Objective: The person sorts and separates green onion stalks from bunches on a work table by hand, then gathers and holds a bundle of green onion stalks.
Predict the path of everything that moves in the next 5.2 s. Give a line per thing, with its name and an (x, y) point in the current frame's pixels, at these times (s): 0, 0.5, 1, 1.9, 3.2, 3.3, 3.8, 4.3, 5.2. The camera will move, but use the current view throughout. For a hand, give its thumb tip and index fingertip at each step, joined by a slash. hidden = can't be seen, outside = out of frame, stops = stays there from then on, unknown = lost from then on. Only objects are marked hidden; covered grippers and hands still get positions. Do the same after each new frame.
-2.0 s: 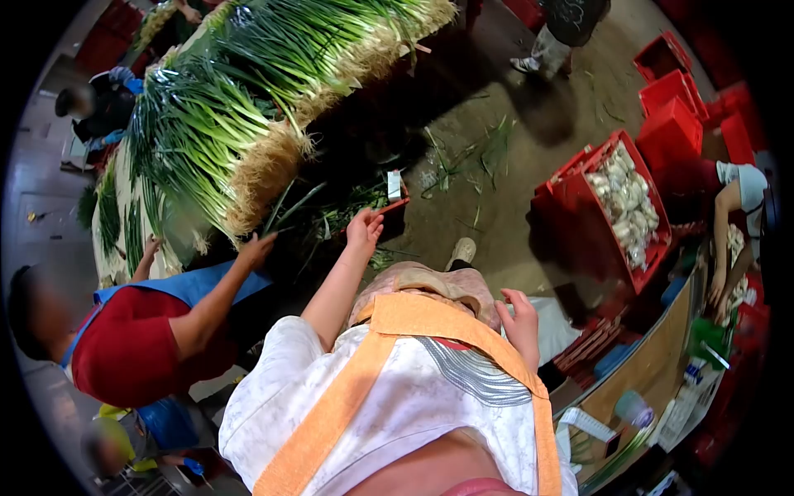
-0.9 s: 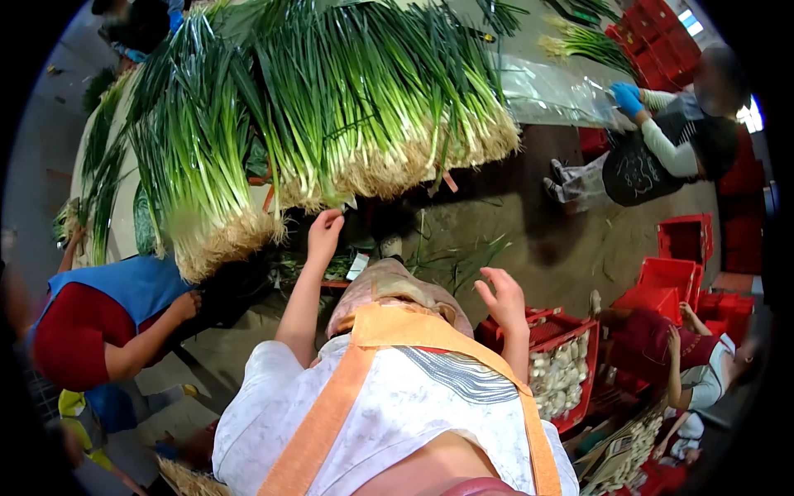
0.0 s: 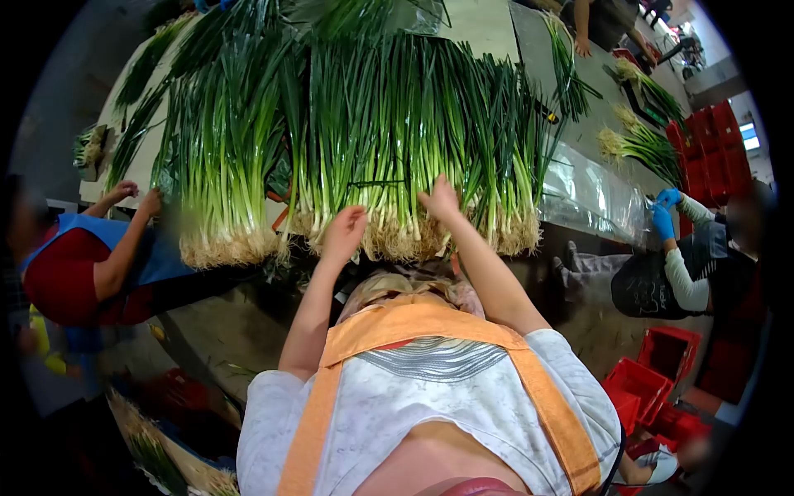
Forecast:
bundle of green onions: hidden hidden hidden hidden (447, 172) (433, 169) (429, 167) (464, 163) (435, 157)
thick handful of green onions: (424, 146) (430, 147) (428, 152) (507, 124) (515, 155) (515, 155) (515, 155) hidden hidden
left hand: (365, 218)/(361, 209) (424, 180)/(411, 159) (357, 168)/(354, 153) (350, 170)/(344, 155) (461, 183)/(457, 176) (444, 187)/(441, 179) (428, 179)/(435, 172) (446, 162)/(464, 164) (452, 168)/(450, 163)
right hand: (420, 196)/(443, 176) (414, 202)/(443, 168) (417, 200)/(443, 176) (529, 178)/(520, 156) (472, 227)/(475, 219) (496, 206)/(503, 198) (515, 206)/(519, 188) (493, 209)/(481, 205) (440, 230)/(453, 196)

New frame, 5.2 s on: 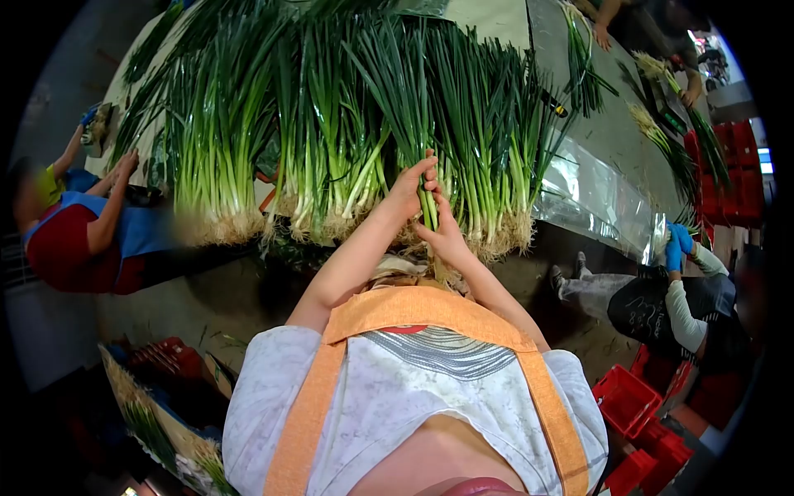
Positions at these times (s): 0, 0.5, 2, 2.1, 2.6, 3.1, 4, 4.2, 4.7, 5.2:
bundle of green onions: (416, 146) (398, 141) (389, 158) (398, 158) (391, 152) (379, 151) (405, 158) (395, 151) (381, 150) (402, 159)
left hand: (433, 159)/(432, 154) (415, 149)/(421, 135) (405, 164)/(408, 160) (412, 164)/(422, 164) (395, 152)/(403, 157) (384, 160)/(393, 153) (412, 167)/(422, 162) (404, 161)/(415, 148) (390, 156)/(397, 147) (412, 164)/(421, 163)
right hand: (415, 225)/(433, 189) (458, 210)/(428, 218) (469, 198)/(473, 190) (438, 211)/(445, 198) (489, 202)/(503, 193) (507, 201)/(506, 194) (447, 211)/(443, 201) (478, 190)/(471, 178) (501, 194)/(512, 181) (426, 216)/(433, 203)

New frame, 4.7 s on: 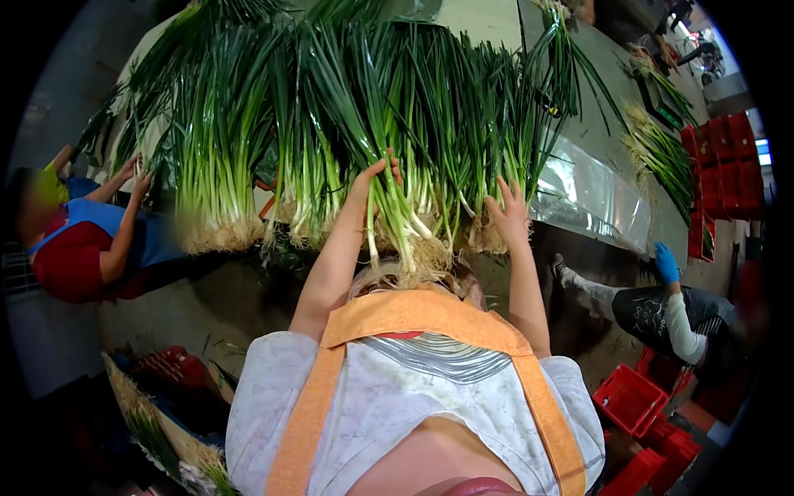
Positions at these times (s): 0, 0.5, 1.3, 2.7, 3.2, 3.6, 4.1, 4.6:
bundle of green onions: (376, 155) (396, 163) (384, 162) (410, 148) (419, 176) (405, 186) (308, 169) (291, 174)
left hand: (384, 160)/(392, 151) (406, 168)/(415, 167) (388, 170)/(405, 151) (416, 204)/(414, 187) (406, 237)/(392, 202) (401, 248)/(390, 215) (341, 205)/(333, 202) (327, 205)/(321, 201)
right hand: (496, 195)/(507, 182) (421, 218)/(427, 205) (433, 204)/(439, 187) (439, 207)/(445, 184) (544, 142)/(555, 121) (551, 165)/(555, 165) (482, 192)/(491, 184) (442, 185)/(454, 176)

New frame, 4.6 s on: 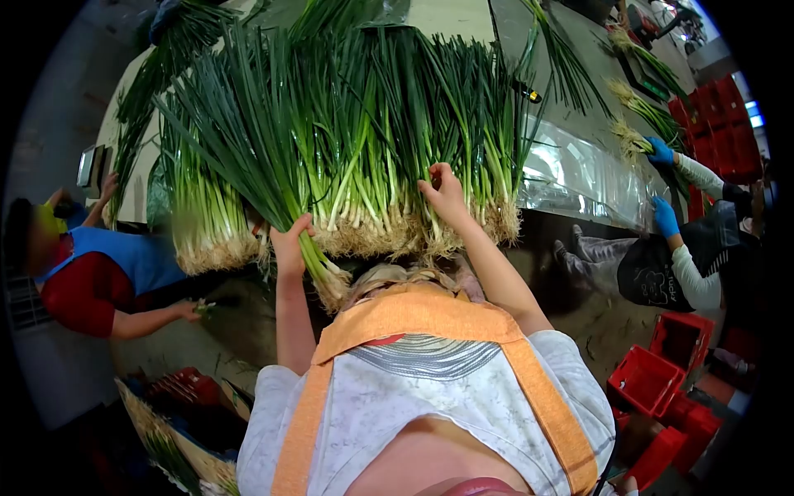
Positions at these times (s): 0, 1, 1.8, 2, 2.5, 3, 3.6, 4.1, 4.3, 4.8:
bundle of green onions: (270, 188) (314, 171) (316, 159) (295, 168) (276, 185) (290, 193) (266, 193) (286, 174) (287, 182) (298, 176)
left hand: (308, 215)/(302, 212) (344, 193)/(340, 183) (335, 162)/(345, 156) (318, 165)/(325, 161) (290, 181)/(296, 173) (300, 187)/(311, 179) (272, 179)/(277, 182) (299, 167)/(306, 169) (295, 173)/(301, 176) (312, 169)/(315, 171)
right hand: (421, 183)/(432, 173) (444, 180)/(428, 176) (483, 198)/(473, 205) (521, 191)/(509, 194) (459, 198)/(470, 178) (397, 261)/(414, 262) (439, 288)/(449, 288) (413, 255)/(402, 235) (406, 263)/(403, 259) (388, 259)/(374, 237)

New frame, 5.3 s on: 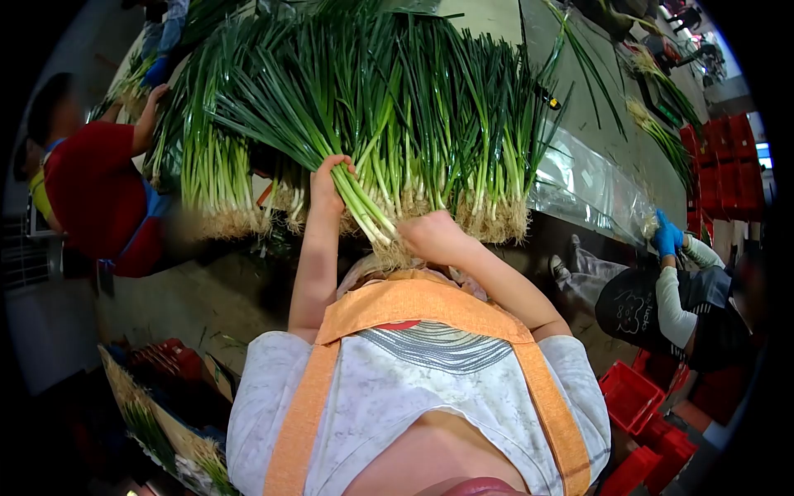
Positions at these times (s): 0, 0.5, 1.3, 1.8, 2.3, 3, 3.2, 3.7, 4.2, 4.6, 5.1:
bundle of green onions: (323, 156) (296, 156) (303, 163) (302, 162) (307, 157) (377, 139) (392, 143) (384, 149) (388, 151) (349, 149) (374, 153)
left hand: (337, 155)/(341, 157) (308, 154)/(313, 155) (320, 165)/(325, 167) (319, 164)/(325, 167) (324, 161)/(328, 165) (390, 144)/(401, 141) (402, 145)/(420, 141) (394, 153)/(410, 149) (401, 154)/(410, 155) (361, 141)/(367, 142) (380, 149)/(396, 156)
right hand: (409, 240)/(409, 233) (469, 223)/(467, 207) (399, 172)/(409, 161) (455, 172)/(469, 159) (460, 164)/(467, 161) (474, 186)/(468, 199) (457, 190)/(445, 200) (452, 175)/(452, 171) (425, 184)/(429, 181) (500, 179)/(496, 184) (450, 195)/(460, 184)

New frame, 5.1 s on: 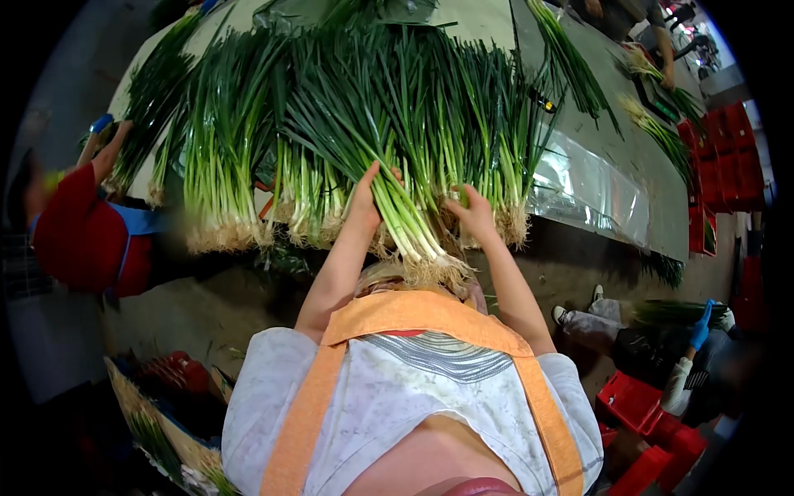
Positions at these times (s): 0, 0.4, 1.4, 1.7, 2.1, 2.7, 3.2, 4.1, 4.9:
bundle of green onions: (370, 166) (361, 169) (310, 237) (280, 389) (303, 468) (319, 480) (263, 487) (182, 485) (151, 436)
left hand: (376, 161)/(391, 168) (373, 177)/(385, 177) (336, 242)/(333, 232) (304, 385)/(297, 370) (306, 464)/(304, 453) (312, 482)/(310, 477) (259, 490)/(259, 484) (168, 470)/(169, 472) (193, 454)/(197, 456)
right hand: (447, 204)/(456, 192) (433, 184)/(438, 176) (435, 224)/(429, 222) (402, 339)/(392, 341) (281, 359)/(267, 355) (282, 488)/(286, 487) (213, 477)/(220, 475) (174, 461)/(172, 462) (146, 418)/(141, 421)

